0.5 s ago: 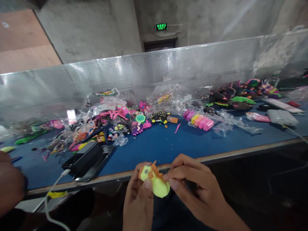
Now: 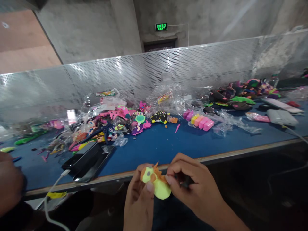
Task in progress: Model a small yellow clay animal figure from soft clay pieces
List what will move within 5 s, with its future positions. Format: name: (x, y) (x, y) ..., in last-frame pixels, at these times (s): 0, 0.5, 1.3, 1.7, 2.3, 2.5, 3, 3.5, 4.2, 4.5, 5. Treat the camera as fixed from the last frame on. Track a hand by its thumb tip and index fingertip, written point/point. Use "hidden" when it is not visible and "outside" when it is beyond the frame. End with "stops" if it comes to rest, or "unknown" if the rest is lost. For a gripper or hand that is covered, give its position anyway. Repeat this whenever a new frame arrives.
yellow clay animal figure with orange trim: (156, 182) (155, 177) (153, 119) (153, 119) (152, 121) (152, 121) (152, 121) (152, 121) (152, 121) (148, 122) (152, 119)
left hand: (151, 177)/(151, 166) (150, 172)/(148, 162) (153, 120)/(149, 114) (151, 119)/(151, 116) (152, 120)/(150, 115) (152, 120)/(151, 114) (153, 120)/(151, 114) (154, 120)/(151, 115) (152, 120)/(150, 114) (147, 118)/(149, 114) (151, 119)/(148, 113)
right hand: (169, 176)/(170, 184) (168, 173)/(166, 175) (154, 124)/(154, 119) (153, 124)/(155, 120) (156, 122)/(156, 122) (156, 123)/(156, 122) (157, 123)/(157, 123) (157, 123)/(157, 123) (157, 123)/(157, 122) (156, 124)/(156, 123) (153, 125)/(155, 121)

